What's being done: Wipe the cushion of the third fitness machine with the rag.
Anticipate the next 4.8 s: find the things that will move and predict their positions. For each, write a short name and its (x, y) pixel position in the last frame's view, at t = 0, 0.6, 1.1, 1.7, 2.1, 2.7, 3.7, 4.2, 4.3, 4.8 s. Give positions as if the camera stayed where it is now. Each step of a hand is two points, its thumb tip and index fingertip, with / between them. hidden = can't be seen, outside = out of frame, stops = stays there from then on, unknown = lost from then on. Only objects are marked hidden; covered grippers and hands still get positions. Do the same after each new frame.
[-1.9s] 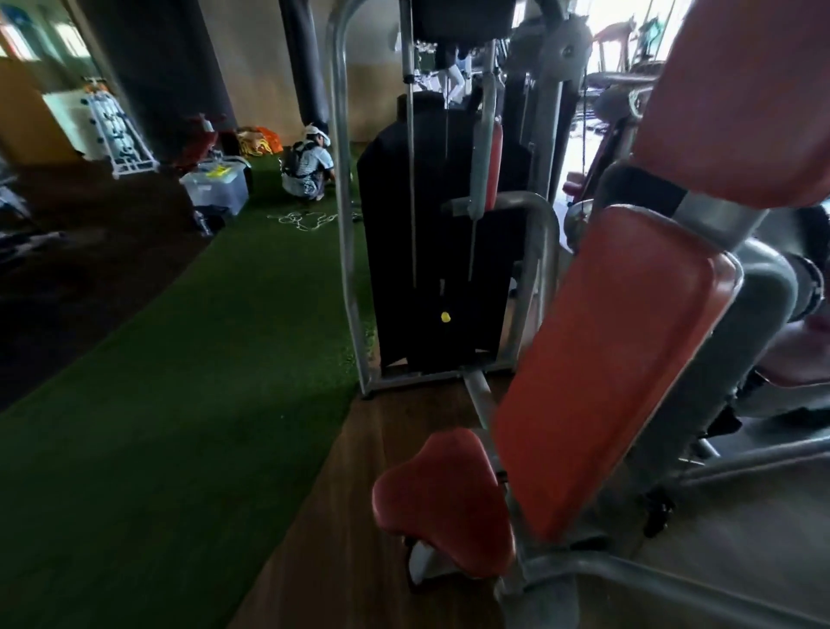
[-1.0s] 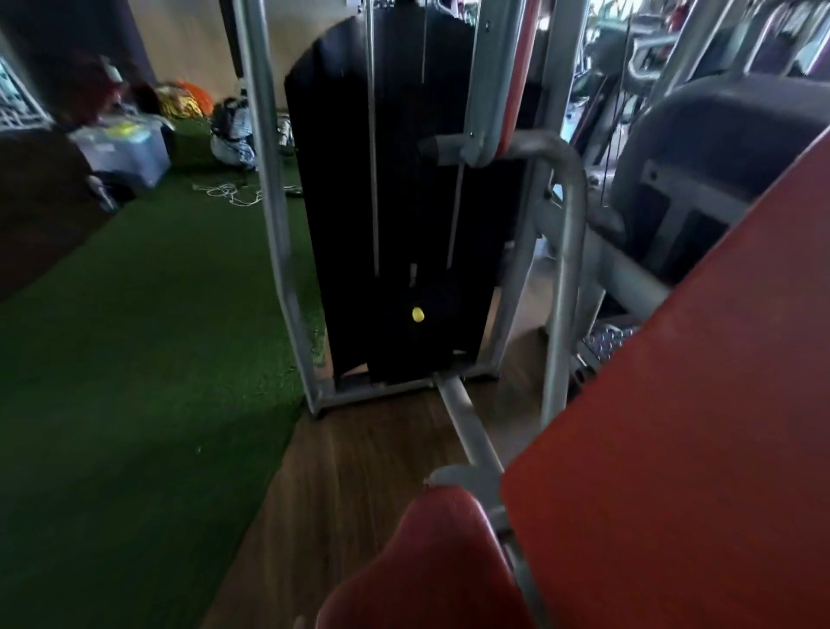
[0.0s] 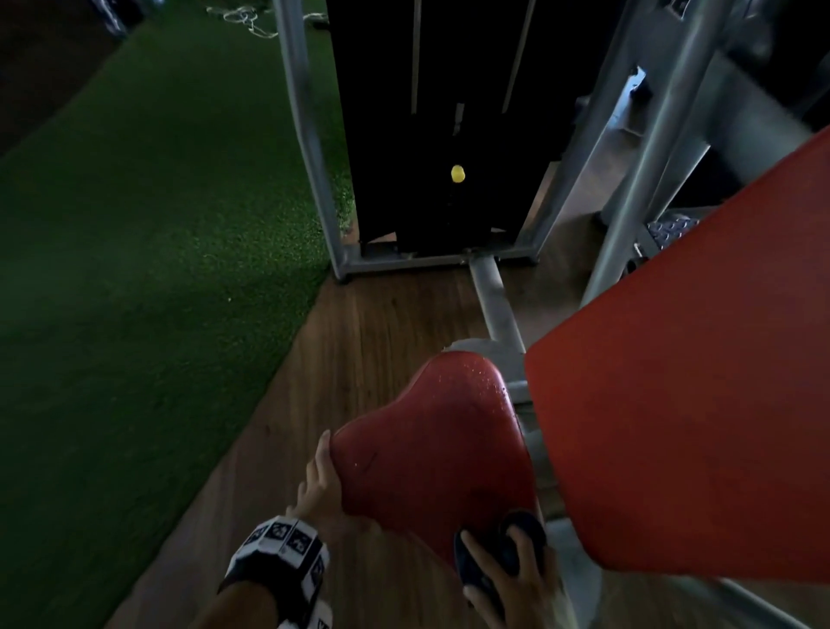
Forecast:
dark blue rag: (495, 551) (506, 549) (506, 547) (498, 510) (507, 500) (415, 446) (384, 449) (370, 479) (390, 495) (419, 428)
left hand: (391, 535)/(329, 431) (375, 536)/(321, 434) (374, 533)/(321, 431) (386, 538)/(324, 430) (376, 532)/(321, 431) (371, 535)/(323, 435) (357, 530)/(321, 437) (347, 529)/(324, 452) (344, 528)/(320, 456) (330, 512)/(334, 483)
right hand: (469, 611)/(469, 564) (495, 546)/(491, 530) (489, 548)/(488, 523) (478, 520)/(481, 488) (494, 502)/(497, 470) (384, 463)/(396, 430) (366, 467)/(361, 433) (350, 514)/(331, 481) (373, 531)/(350, 496) (385, 431)/(392, 401)

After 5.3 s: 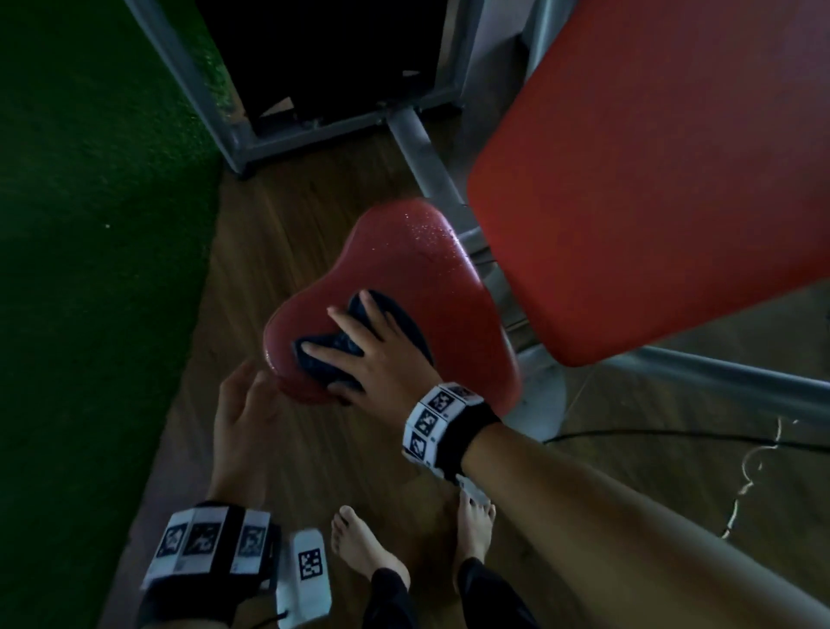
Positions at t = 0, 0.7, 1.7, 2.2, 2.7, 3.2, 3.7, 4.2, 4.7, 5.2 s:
dark blue rag: (363, 344) (479, 354) (455, 325) (476, 351) (486, 352) (487, 351) (479, 343) (463, 303) (450, 307) (430, 311)
left hand: (265, 374)/(258, 357) (372, 332)/(289, 289) stops
right hand: (336, 380)/(316, 342) (502, 317)/(494, 298) (450, 317)/(477, 273) (459, 381)/(510, 306) (479, 334)/(522, 311) (473, 342)/(517, 305) (468, 330)/(511, 292) (454, 295)/(484, 253) (422, 333)/(431, 263) (420, 288)/(433, 251)

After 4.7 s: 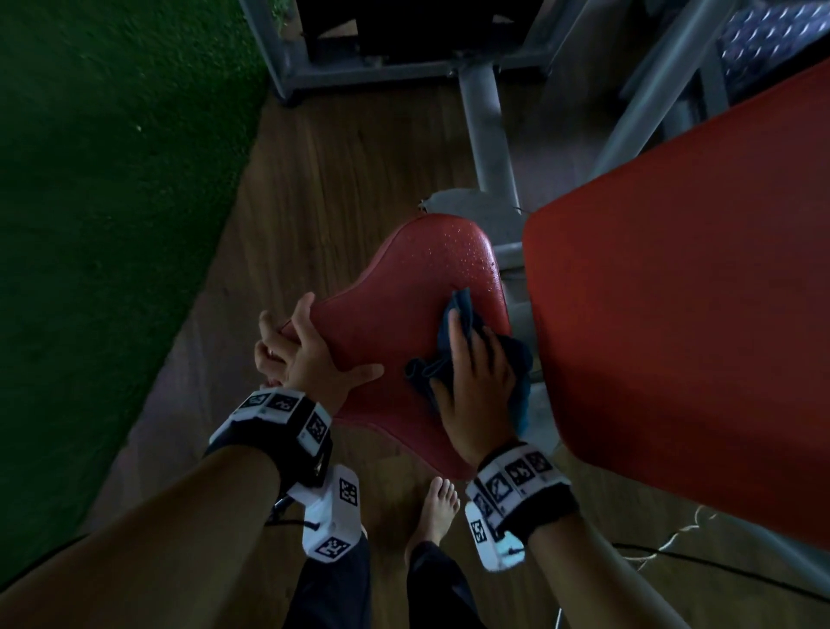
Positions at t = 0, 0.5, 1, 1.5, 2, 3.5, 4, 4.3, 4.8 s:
dark blue rag: (467, 363) (446, 356) (450, 353) (450, 346) (468, 347) (460, 289) (469, 309) (457, 265) (423, 239)
right hand: (432, 378)/(459, 313) (441, 330)/(466, 290) (447, 317)/(461, 275) (447, 313)/(456, 278) (425, 388)/(430, 341) (473, 257)/(472, 253) (477, 297)/(511, 271) (454, 238)/(484, 215) (394, 215)/(409, 208)

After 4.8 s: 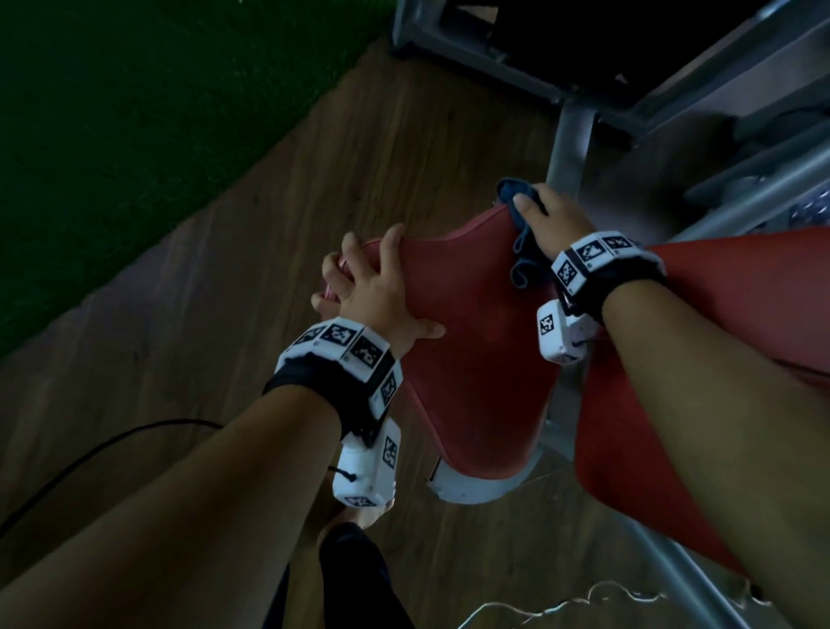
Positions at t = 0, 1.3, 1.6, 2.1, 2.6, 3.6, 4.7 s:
dark blue rag: (523, 227) (469, 220) (427, 253) (462, 285) (414, 294) (377, 312) (400, 343)
left hand: (445, 327)/(402, 227) (319, 294)/(332, 272) (321, 252)/(335, 251) (483, 326)/(490, 243) (447, 267)/(430, 243) (380, 271)/(355, 240) (389, 325)/(311, 313)
right hand: (513, 189)/(519, 192) (427, 219)/(438, 210) (379, 306)/(389, 250) (490, 374)/(551, 377) (489, 371)/(551, 374) (491, 370)/(550, 369) (512, 478)/(548, 429)

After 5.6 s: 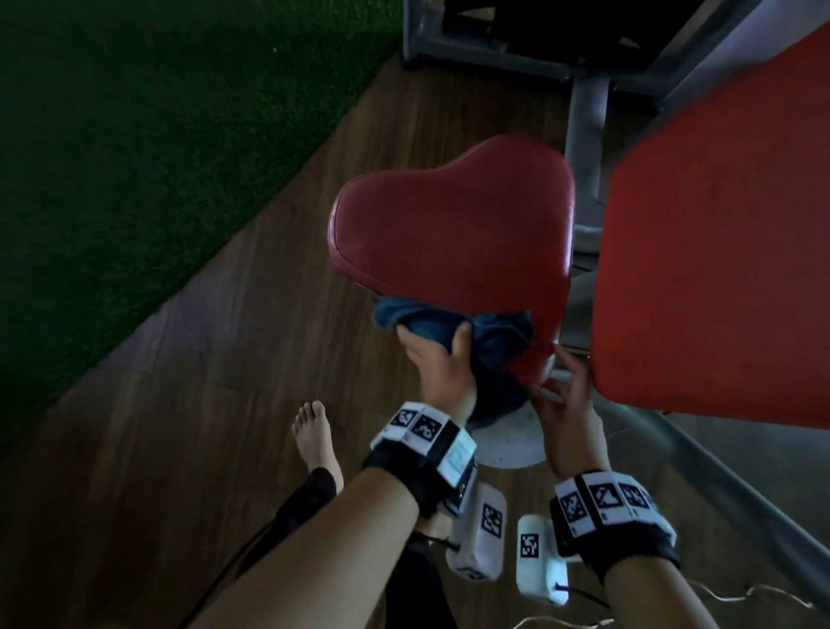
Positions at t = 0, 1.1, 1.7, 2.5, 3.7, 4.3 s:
dark blue rag: (469, 348) (457, 339) (488, 284) (495, 322) (469, 354) (486, 303)
left hand: (469, 314)/(402, 313) (432, 301)/(370, 308) (529, 300)/(510, 241) (404, 228)/(392, 167) stops
right hand: (533, 387)/(555, 346) (532, 389)/(553, 348) (541, 420)/(562, 386) (479, 300)/(525, 271) (524, 363)/(520, 385) (541, 269)/(547, 283)

